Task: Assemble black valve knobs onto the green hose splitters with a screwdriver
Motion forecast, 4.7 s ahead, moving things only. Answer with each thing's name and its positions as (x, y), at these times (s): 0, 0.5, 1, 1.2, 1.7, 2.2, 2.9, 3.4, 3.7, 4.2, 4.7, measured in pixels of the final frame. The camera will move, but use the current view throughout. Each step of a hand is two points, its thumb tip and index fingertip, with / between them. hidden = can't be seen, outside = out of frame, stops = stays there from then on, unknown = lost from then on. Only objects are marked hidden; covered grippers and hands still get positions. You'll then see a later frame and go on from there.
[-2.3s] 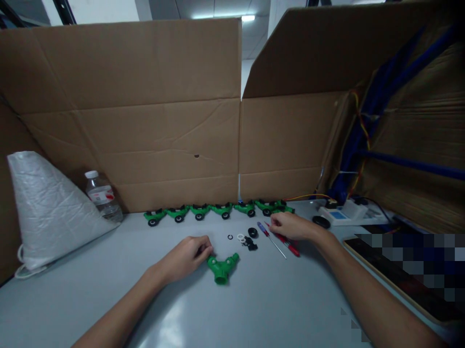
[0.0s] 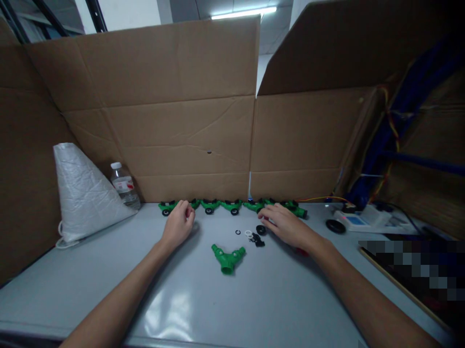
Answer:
green Y-shaped hose splitter: (228, 260) (228, 260) (228, 260) (228, 260) (228, 260) (228, 260) (228, 258) (224, 237) (219, 225) (219, 217) (226, 225)
small black valve knob: (260, 244) (260, 244) (260, 244) (260, 244) (260, 244) (260, 244) (260, 230) (255, 224) (252, 221) (246, 214) (242, 218)
left hand: (191, 213)/(190, 217) (189, 225)/(194, 226) (191, 222)/(198, 224) (200, 216)/(204, 216) (204, 222)/(209, 219) (206, 222)/(210, 223) (233, 280)/(230, 254) (230, 252)/(223, 234) (223, 233)/(220, 223) (217, 221)/(217, 218) (224, 227)/(220, 222)
right hand: (263, 221)/(261, 223) (263, 218)/(261, 222) (267, 213)/(266, 217) (261, 221)/(259, 224) (265, 216)/(263, 221) (257, 240)/(258, 237) (264, 238)/(265, 236) (255, 215)/(261, 222) (252, 219)/(247, 219) (246, 214)/(245, 215) (245, 216)/(240, 217)

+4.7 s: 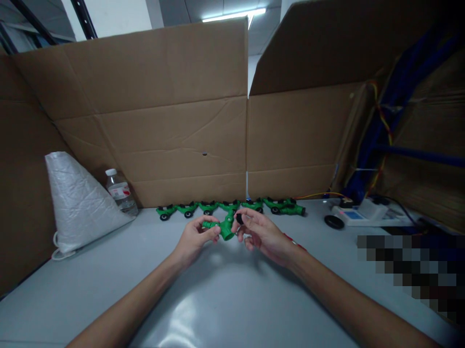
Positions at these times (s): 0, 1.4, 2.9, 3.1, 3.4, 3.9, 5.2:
green Y-shaped hose splitter: (225, 227) (223, 232) (221, 233) (224, 237) stops
small black valve knob: (240, 218) (231, 232) stops
left hand: (223, 229)/(218, 224) (222, 229)/(229, 223) (223, 230)/(225, 228) (225, 232)/(223, 229) (225, 234)/(219, 233) stops
right hand: (242, 216)/(238, 218) (231, 227)/(230, 226) (230, 226)/(235, 228) (230, 230)/(239, 241) (230, 231)/(241, 242) (228, 230)/(241, 240) (230, 225)/(235, 237)

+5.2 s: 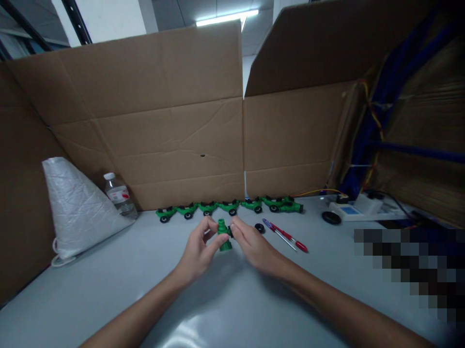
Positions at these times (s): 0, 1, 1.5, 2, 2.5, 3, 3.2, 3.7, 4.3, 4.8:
green Y-shaped hose splitter: (224, 237) (224, 235) (219, 233) (219, 233) (217, 229) (220, 226) (220, 230) (221, 237) stops
small black valve knob: (230, 232) (230, 232) (215, 223) (215, 223) (214, 220) (219, 223) (220, 225) (224, 238) (223, 241) (226, 242)
small black valve knob: hidden hidden (256, 237) (255, 226) (240, 219) (231, 224) (231, 226) (229, 228) (232, 225) (237, 223)
left hand: (226, 236)/(218, 235) (223, 228)/(220, 228) (214, 220)/(217, 224) (214, 221)/(219, 225) (213, 218)/(215, 219) (214, 221)/(214, 219) (213, 220)/(218, 221) (221, 228)/(219, 221) (221, 227)/(225, 226) (221, 227)/(223, 226)
right hand: (230, 225)/(235, 237) (237, 221)/(239, 229) (254, 232)/(256, 233) (258, 229)/(258, 231) (240, 216)/(237, 217) (232, 222)/(231, 221) (231, 225)/(231, 222) (229, 228)/(229, 225) (233, 223)/(231, 221) (240, 226)/(235, 220)

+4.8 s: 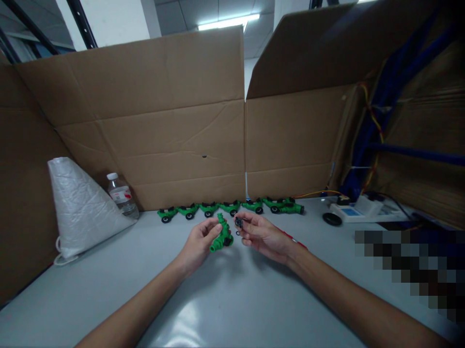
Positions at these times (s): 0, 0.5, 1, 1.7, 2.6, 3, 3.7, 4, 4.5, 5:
small black valve knob: (238, 222) (236, 220) (236, 224) (231, 229) (233, 231) (232, 231) (231, 230) (231, 231) stops
left hand: (223, 227)/(225, 226) (220, 223)/(221, 219) (218, 222)/(219, 224) (226, 230)/(226, 227) (228, 233)/(225, 231) (228, 231)/(225, 230) (225, 230)/(221, 231) (225, 230)/(219, 233) (226, 230)/(219, 235) (227, 230)/(231, 238)
right hand: (241, 225)/(236, 219) (239, 223)/(237, 219) (237, 223)/(236, 219) (233, 232)/(232, 227) (231, 229)/(237, 233) (232, 227)/(238, 233) (230, 228)/(236, 233) (229, 228)/(236, 234) (229, 229)/(237, 235) (237, 238)/(238, 245)

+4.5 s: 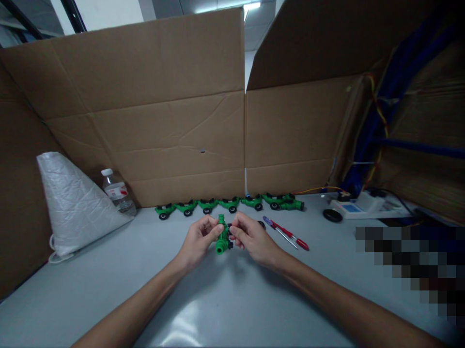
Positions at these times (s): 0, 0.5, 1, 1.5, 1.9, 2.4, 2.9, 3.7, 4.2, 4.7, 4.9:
green Y-shaped hose splitter: (222, 238) (221, 242) (221, 239) (222, 239) (219, 240) (214, 248) (214, 249) (216, 250) (218, 251) (223, 237) (227, 227)
small black valve knob: (230, 245) (221, 238) (223, 240) (228, 244) (227, 243) (217, 247) (215, 246) (221, 252) (225, 256) (228, 240) (227, 226)
small black valve knob: (229, 230) (229, 232) (228, 228) (229, 230) (225, 231) (222, 234) hidden hidden (225, 240) (230, 231) (235, 222)
left hand: (225, 228)/(217, 232) (225, 228)/(230, 236) (223, 224)/(220, 234) (224, 228)/(219, 231) (220, 222)/(217, 230) (217, 220)/(218, 237) (219, 222)/(218, 241) unknown
right hand: (228, 226)/(236, 233) (236, 235)/(237, 243) (233, 234)/(234, 238) (229, 228)/(239, 240) (228, 227)/(233, 239) (224, 237)/(224, 246) (223, 239)/(224, 246) (222, 242)/(225, 249) (223, 232)/(229, 244) (230, 223)/(236, 239) (235, 216)/(238, 231)

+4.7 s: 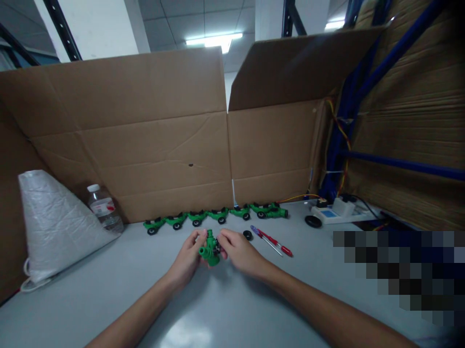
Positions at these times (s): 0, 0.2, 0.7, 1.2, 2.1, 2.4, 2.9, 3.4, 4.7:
green Y-shaped hose splitter: (211, 250) (215, 240) (207, 237) (217, 256) (231, 276) (232, 275) (235, 280) (236, 268) (232, 264)
small black valve knob: (216, 252) (215, 239) hidden hidden hidden hidden hidden (225, 263) hidden
small black valve knob: (217, 244) (223, 234) (213, 229) (224, 250) (238, 267) (238, 267) (241, 270) (240, 257) hidden
tiny metal screw: hidden hidden (239, 246) (239, 246) (239, 246) (239, 243) (238, 237) (237, 232) (220, 253)
left hand: (207, 230)/(210, 237) (196, 225)/(209, 230) (207, 230)/(207, 233) (219, 249)/(211, 246) (230, 275)/(226, 267) (230, 274)/(226, 267) (228, 279)/(231, 269) (230, 271)/(229, 264) (225, 264)/(223, 260)
right hand: (217, 235)/(223, 251) (223, 228)/(226, 243) (238, 221)/(238, 224) (240, 248)/(240, 245) (243, 235)/(243, 238) (241, 246)/(243, 245) (244, 245)/(244, 247) (242, 231)/(240, 237) (222, 251)/(223, 256)

